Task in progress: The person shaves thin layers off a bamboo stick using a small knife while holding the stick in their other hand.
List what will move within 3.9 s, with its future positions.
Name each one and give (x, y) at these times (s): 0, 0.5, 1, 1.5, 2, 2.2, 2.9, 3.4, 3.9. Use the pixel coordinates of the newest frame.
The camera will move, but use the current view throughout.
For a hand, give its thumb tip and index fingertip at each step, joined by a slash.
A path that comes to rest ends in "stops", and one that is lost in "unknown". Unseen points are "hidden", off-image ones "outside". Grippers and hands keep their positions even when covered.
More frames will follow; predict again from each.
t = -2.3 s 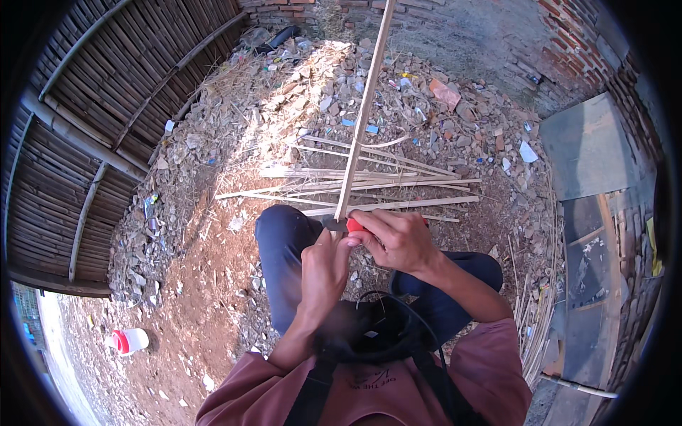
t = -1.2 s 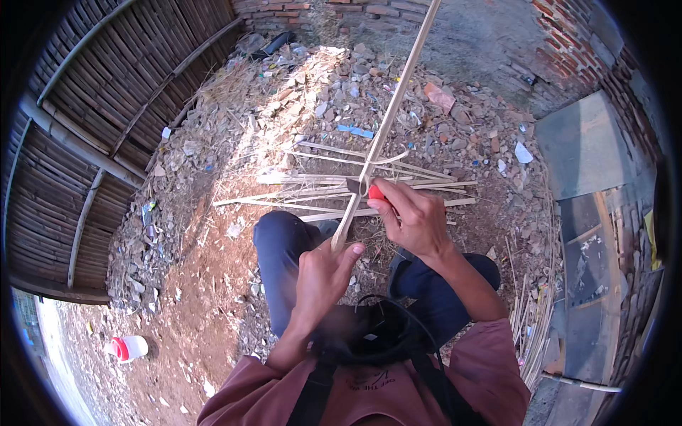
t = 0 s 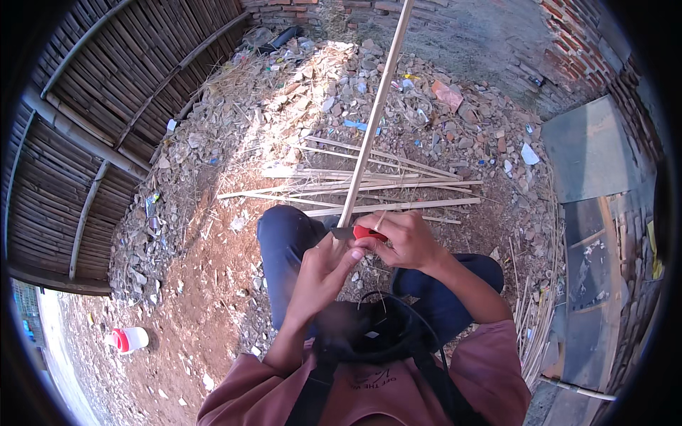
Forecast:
long flat bamboo stick: (370, 134) (373, 135) (389, 136) (398, 154) (386, 135) (375, 135) stops
red utility knife: (365, 233) (365, 228) (368, 221) (429, 166) (484, 185) (433, 164) (370, 236) stops
left hand: (355, 246)/(355, 243) (358, 240)/(354, 243) (361, 233)/(354, 237) (356, 258)/(351, 267) (340, 242)/(336, 242) (346, 243)/(335, 241) (359, 249)/(347, 242) (355, 240)/(346, 242) (358, 243)/(350, 240)
right hand: (357, 244)/(359, 224) (357, 239)/(359, 218) (357, 232)/(365, 208) (414, 168)/(419, 158) (455, 175)/(461, 179) (426, 176)/(428, 179) (358, 251)/(363, 230) (355, 240)/(363, 225) (354, 247)/(361, 229)

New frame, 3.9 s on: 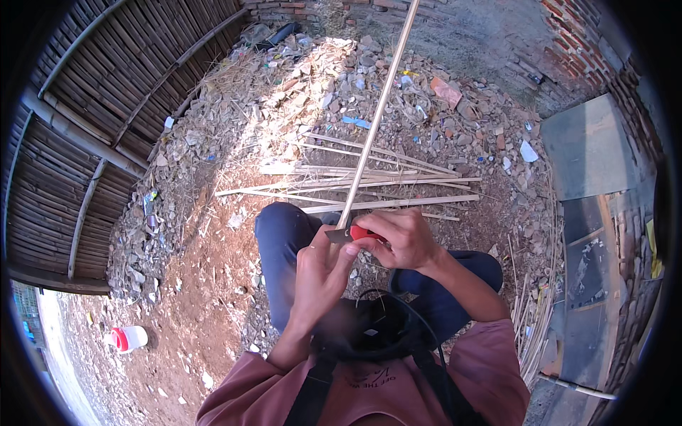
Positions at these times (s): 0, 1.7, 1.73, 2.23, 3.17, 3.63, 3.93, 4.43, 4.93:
long flat bamboo stick: (372, 133) (374, 130) (374, 130) (378, 129) (383, 132) (385, 162) (381, 174) (371, 189) (351, 171)
red utility knife: (363, 232) (360, 225) (361, 225) (364, 215) (377, 197) (416, 157) (431, 136) (495, 115) (450, 153)
left hand: (355, 241)/(347, 238) (348, 236)/(343, 246) (348, 235)/(342, 245) (350, 226)/(344, 228) (349, 237)/(341, 253) (343, 263)/(336, 268) (336, 274)/(327, 279) (320, 291)/(311, 302) (314, 247)/(320, 284)
right hand: (351, 245)/(358, 227) (348, 238)/(358, 224) (348, 238)/(357, 224) (354, 224)/(362, 207) (369, 203)/(374, 189) (402, 158)/(408, 150) (420, 132)/(422, 128) (483, 108)/(487, 115) (434, 133)/(419, 132)

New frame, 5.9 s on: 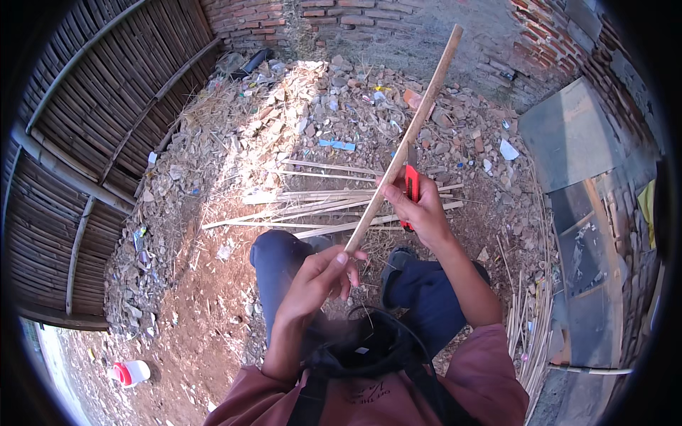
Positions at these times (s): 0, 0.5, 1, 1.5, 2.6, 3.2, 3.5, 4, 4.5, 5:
long flat bamboo stick: (385, 186) (381, 167) (373, 147) (381, 171) (360, 154) (351, 149) (348, 150) (344, 150) stops
red utility knife: (411, 190) (402, 185) (359, 231) (383, 211) (344, 251) (344, 246) (343, 243) (345, 243) (340, 235) (344, 228)
left hand: (344, 252)/(363, 256) (332, 246)/(355, 255) (338, 254)/(344, 248) (350, 260)/(341, 247) (341, 268)/(326, 269) (340, 257)/(323, 264) (339, 250)/(324, 258) (337, 253)/(321, 266) (331, 243)/(322, 245) (333, 247)/(320, 260)
right hand: (383, 188)/(379, 186) (396, 186)/(384, 182) (346, 243)/(354, 225) (355, 221)/(353, 212) (334, 264)/(335, 245) (330, 257)/(333, 240) (330, 252)/(334, 237) (332, 252)/(334, 238) (326, 243)/(328, 230) (329, 235)/(331, 222)

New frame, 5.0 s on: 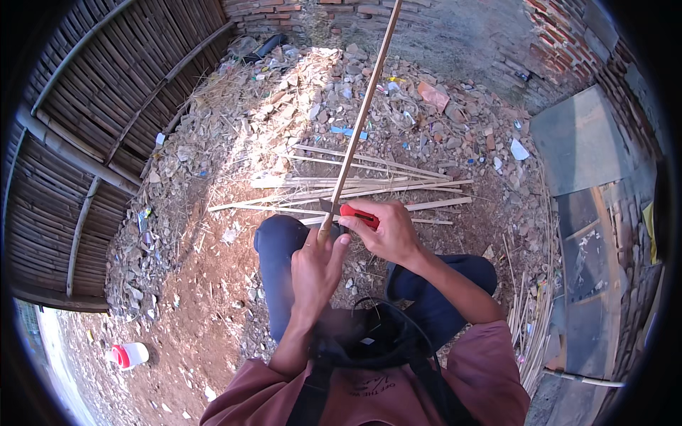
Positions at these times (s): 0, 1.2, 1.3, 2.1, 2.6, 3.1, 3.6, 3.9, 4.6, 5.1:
long flat bamboo stick: (357, 134) (381, 179) (382, 179) (367, 150) (365, 146) (375, 145) (375, 145) (370, 142) (380, 166) (374, 171)
red utility knife: (358, 215) (436, 114) (452, 96) (359, 251) (355, 248) (357, 243) (357, 241) (353, 240) (409, 183) (423, 134)
left hand: (346, 234)/(332, 247) (340, 282)/(325, 293) (337, 281)/(325, 293) (346, 265)/(338, 266) (346, 254)/(333, 259) (345, 249)/(337, 255) (351, 250)/(338, 261) (344, 251)/(336, 259) (343, 278)/(337, 279) (338, 283)/(332, 285)
right hand: (343, 222)/(345, 209) (430, 120)/(424, 118) (446, 99)/(442, 99) (344, 260)/(352, 245) (341, 258)/(347, 242) (347, 249)/(349, 234) (346, 248)/(348, 230) (342, 248)/(346, 232) (394, 181)/(400, 167) (410, 132)/(414, 122)

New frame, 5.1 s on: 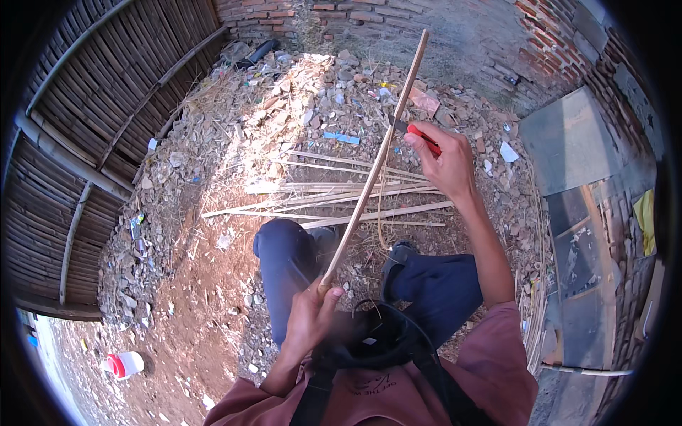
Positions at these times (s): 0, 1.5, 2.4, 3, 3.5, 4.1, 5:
long flat bamboo stick: (374, 174) (340, 173) (349, 163) (370, 167) (353, 164) (373, 163) (356, 156)
red utility knife: (421, 137) (362, 251) (350, 259) (387, 199) (392, 214) (358, 257) (354, 247)
left hand: (341, 284)/(334, 286) (349, 279)/(339, 277) (348, 267)/(334, 286) (355, 282)/(339, 300) (342, 271)/(325, 275) (355, 271)/(333, 265) (354, 259)/(332, 264)
right hand: (409, 136)/(412, 126) (354, 261)/(354, 244) (346, 267)/(344, 250) (377, 201)/(380, 185) (382, 215)/(379, 215) (353, 270)/(351, 251) (347, 257)/(345, 239)

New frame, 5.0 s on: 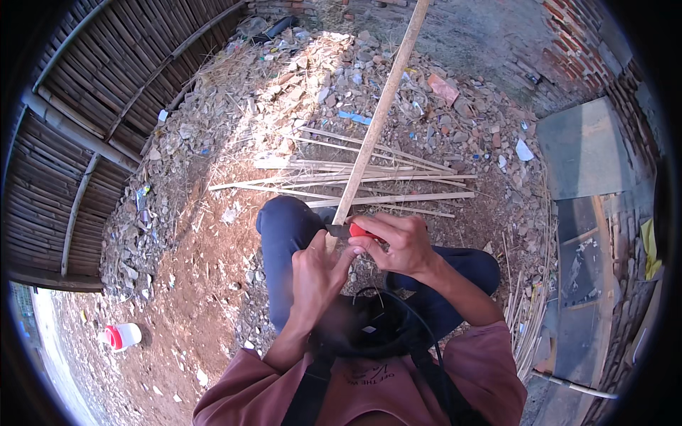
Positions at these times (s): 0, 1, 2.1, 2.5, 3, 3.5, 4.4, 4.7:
long flat bamboo stick: (372, 136) (376, 135) (381, 184) (396, 168) (421, 161) (409, 147) (402, 126) (388, 132)
red utility knife: (362, 231) (367, 217) (476, 135) (450, 157) (450, 171) (431, 177) (371, 232) (370, 232)
left hand: (361, 243)/(338, 247) (349, 245)/(326, 256) (328, 278)/(315, 290) (336, 263)/(323, 281) (343, 260)/(339, 266) (345, 248)/(344, 246) (357, 243)/(348, 226) (364, 250)/(347, 223)
right hand: (354, 241)/(353, 221) (358, 225)/(361, 205) (459, 118)/(465, 122) (439, 136)/(423, 129) (428, 160)/(419, 145) (420, 180)/(416, 171) (356, 246)/(362, 223) (355, 246)/(362, 224)

